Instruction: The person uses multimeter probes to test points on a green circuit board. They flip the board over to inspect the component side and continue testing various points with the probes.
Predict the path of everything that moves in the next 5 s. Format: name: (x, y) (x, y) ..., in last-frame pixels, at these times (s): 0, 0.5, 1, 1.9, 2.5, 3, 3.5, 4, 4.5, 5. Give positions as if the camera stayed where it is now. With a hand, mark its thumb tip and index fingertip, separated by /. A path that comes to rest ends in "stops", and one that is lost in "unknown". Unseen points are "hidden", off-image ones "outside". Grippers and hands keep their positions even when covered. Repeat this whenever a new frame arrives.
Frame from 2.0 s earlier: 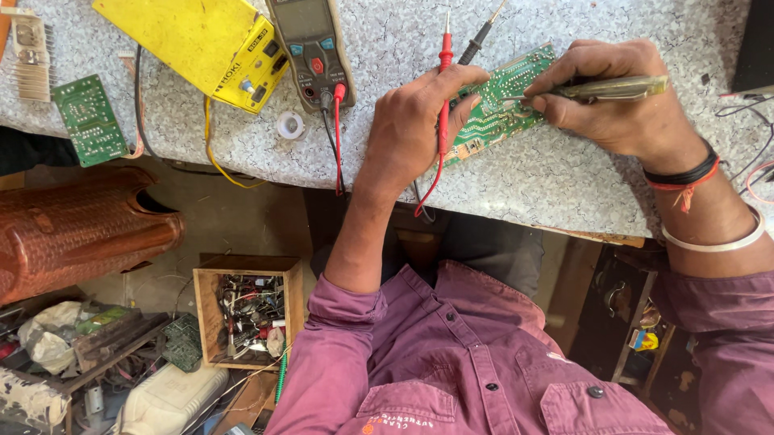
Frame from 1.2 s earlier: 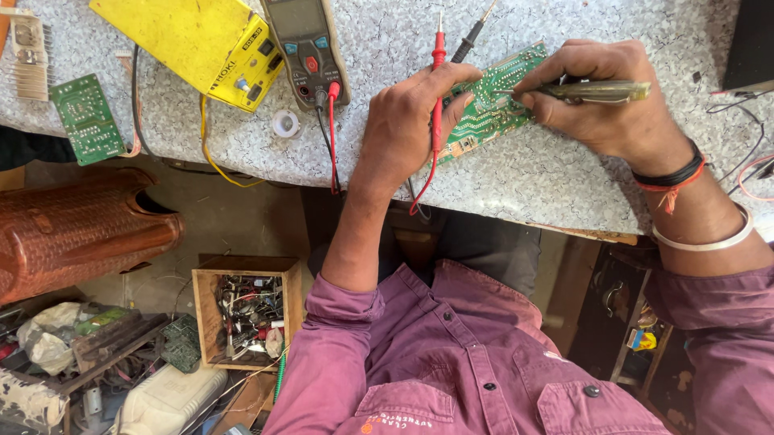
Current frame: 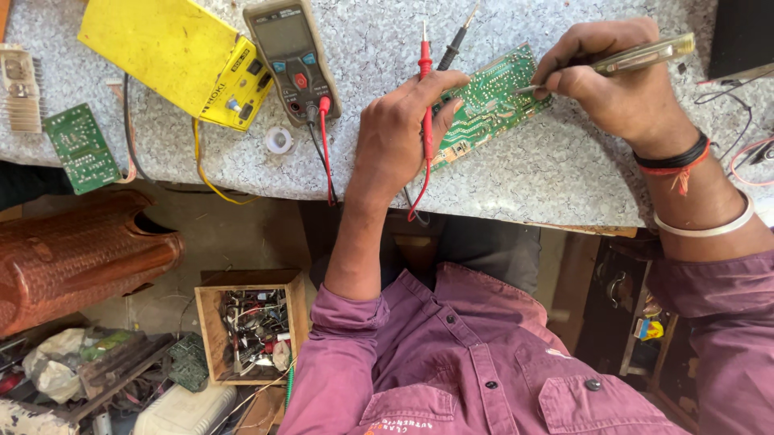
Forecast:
tester screwdriver with translucent yellowish handle: (605, 66) (591, 90) (587, 91) (586, 94) (585, 94) (608, 62) (611, 42) (606, 57) (584, 81) (585, 87)
right hand: (557, 76)/(546, 81) (550, 100)/(534, 100) (538, 100)/(525, 94) (544, 99)/(530, 97) (541, 101)/(527, 100) (554, 70)/(547, 66) (568, 66)/(569, 51) (567, 83)/(554, 75) (549, 104)/(532, 94) (549, 110)/(538, 105)

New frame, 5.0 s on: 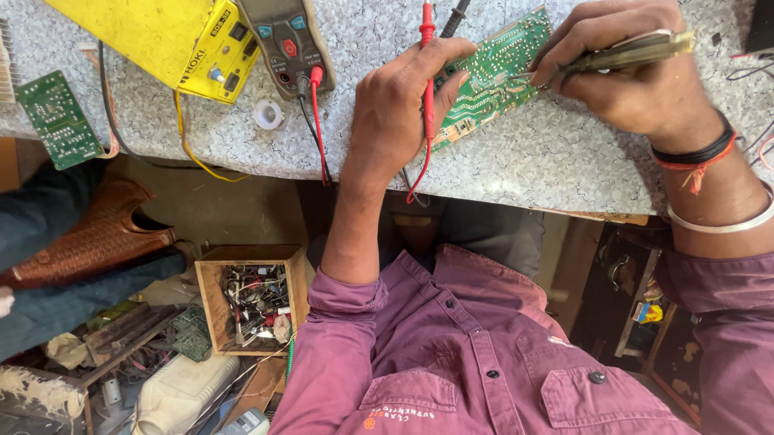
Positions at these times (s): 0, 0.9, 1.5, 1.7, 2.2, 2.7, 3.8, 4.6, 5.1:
tester screwdriver with translucent yellowish handle: (602, 59) outside (606, 8) (613, 0) (615, 0) (622, 3) (603, 8) (621, 4) (605, 22)
right hand: (560, 84)/(548, 78) (589, 6)/(589, 10) (598, 13)/(589, 14) (602, 11)/(593, 9) (595, 10)/(593, 7) (580, 20)/(583, 17) (570, 19)/(569, 21) (579, 16)/(585, 3) (554, 29)/(568, 10)

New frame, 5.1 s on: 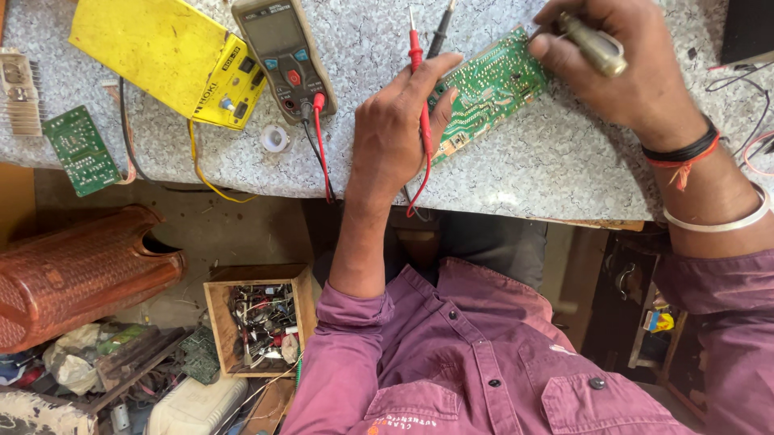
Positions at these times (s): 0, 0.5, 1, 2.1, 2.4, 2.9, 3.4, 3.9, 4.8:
circuit board with green underside and brown component side: (483, 94) (484, 94) (503, 59) (478, 105) (477, 104) (477, 102) (481, 101) stops
tester screwdriver with translucent yellowish handle: (585, 40) (595, 38) (654, 8) (614, 34) (595, 48) (619, 30) (624, 37) (617, 48) (604, 58)
red and black multimeter probes: (427, 73) (415, 68) (400, 71) (404, 72) (404, 73) (405, 73) (410, 74) (411, 73) (418, 67)
left hand: (455, 93)/(454, 55) (459, 91)/(443, 43) (449, 89)/(429, 73) (449, 85)/(431, 79) (450, 89)/(432, 85) (449, 89)/(434, 82) (456, 92)/(441, 81) (457, 89)/(444, 81) (458, 91)/(447, 70)
right hand: (539, 47)/(550, 30) (546, 53)/(555, 42) (601, 14)/(596, 22) (573, 29)/(564, 36) (549, 55)/(548, 44) (589, 17)/(579, 19) (593, 37)/(579, 31) (582, 50)/(562, 50) (572, 65)/(545, 66)

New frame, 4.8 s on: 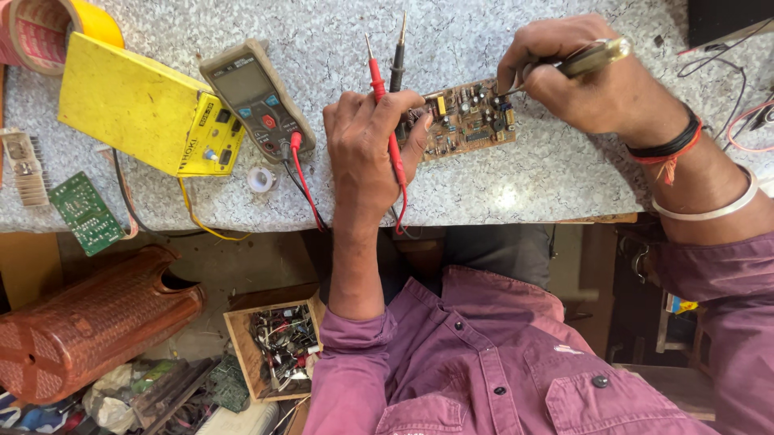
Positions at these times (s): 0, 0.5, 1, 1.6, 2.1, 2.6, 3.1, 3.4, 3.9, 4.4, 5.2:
circuit board with green underside and brown component side: (455, 122) (459, 123) (463, 122) (469, 120) (472, 120) (473, 122) (466, 121) (465, 118) (461, 119) (457, 117) (461, 124)
tester screwdriver with translucent yellowish handle: (567, 68) (553, 80) (573, 58) (582, 63) (581, 69) (572, 67) (574, 69) (574, 71) (593, 55) (589, 53) (567, 74)
right hand: (537, 78)/(513, 81) (534, 88)/(511, 91) (546, 66)/(531, 63) (552, 71)/(543, 63) (551, 75)/(544, 68) (546, 77)/(540, 68) (543, 78)/(535, 67) (545, 77)/(537, 63) (550, 49)/(542, 43) (538, 57)/(541, 53) (528, 78)/(531, 68)

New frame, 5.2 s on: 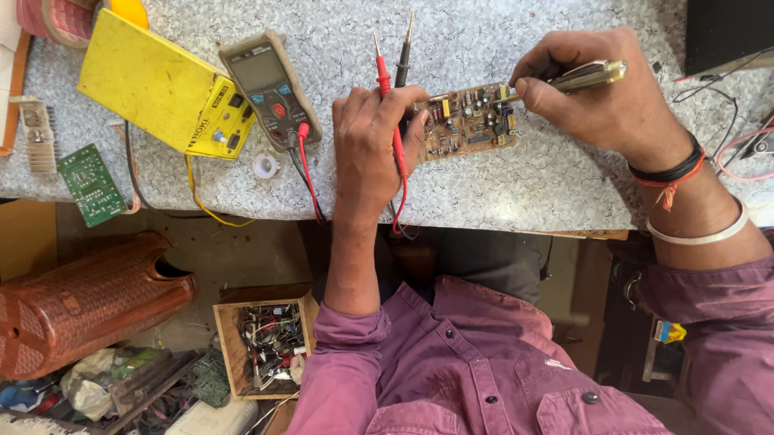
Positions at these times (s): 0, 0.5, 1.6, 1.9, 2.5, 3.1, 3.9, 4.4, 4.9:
tester screwdriver with translucent yellowish handle: (560, 85) (557, 85) (544, 91) (543, 98) (528, 139) (546, 111) (522, 119) (539, 100) (589, 50)
red and black multimeter probes: (394, 97) (392, 93) (394, 90) (394, 92) (393, 95) (393, 95) (395, 95) (433, 122) (446, 132)
left hand: (427, 113)/(422, 94) (426, 112)/(420, 92) (428, 109)/(420, 89) (427, 109)/(421, 91) (432, 114)/(421, 93) (430, 114)/(420, 94) (432, 118)/(421, 96) (446, 143)/(462, 132) (451, 158)/(475, 147)
right hand: (523, 85)/(527, 76) (520, 86)/(523, 75) (508, 100)/(515, 85) (507, 114)/(514, 99) (506, 167)/(493, 147) (508, 135)/(507, 118) (502, 146)/(491, 122) (506, 127)/(505, 103) (542, 54)/(556, 63)

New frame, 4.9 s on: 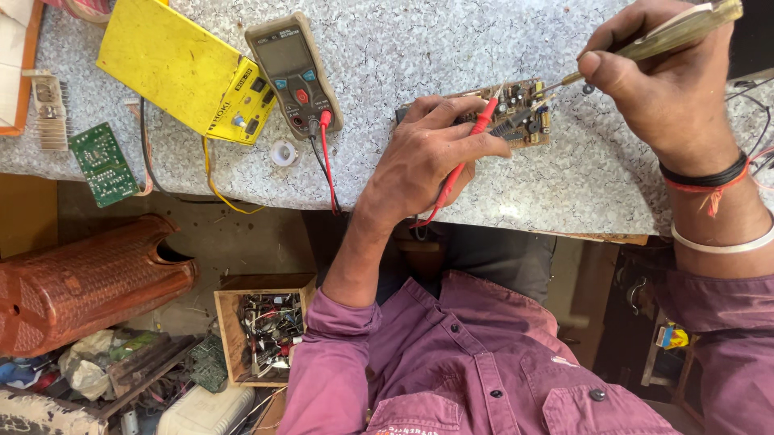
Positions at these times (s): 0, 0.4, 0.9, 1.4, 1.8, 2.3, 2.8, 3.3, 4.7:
tester screwdriver with translucent yellowish handle: (633, 52) (627, 55) (576, 100) (572, 112) (595, 95) (590, 94) (576, 111) (578, 112) (595, 85)
red and black multimeter probes: (475, 129) (475, 127) (468, 109) stops
left hand: (478, 157)/(505, 147) (479, 155)/(505, 141) (469, 138)/(489, 118) (472, 134)/(487, 115) (483, 136)/(490, 116) stops
right hand: (583, 54)/(595, 64) (579, 59)/(590, 67) (540, 123)/(537, 108) (540, 139)/(534, 119) (559, 112)/(555, 97) (553, 109)/(554, 99) (542, 130)/(541, 114) (540, 124)/(546, 112) (548, 89)/(554, 83)

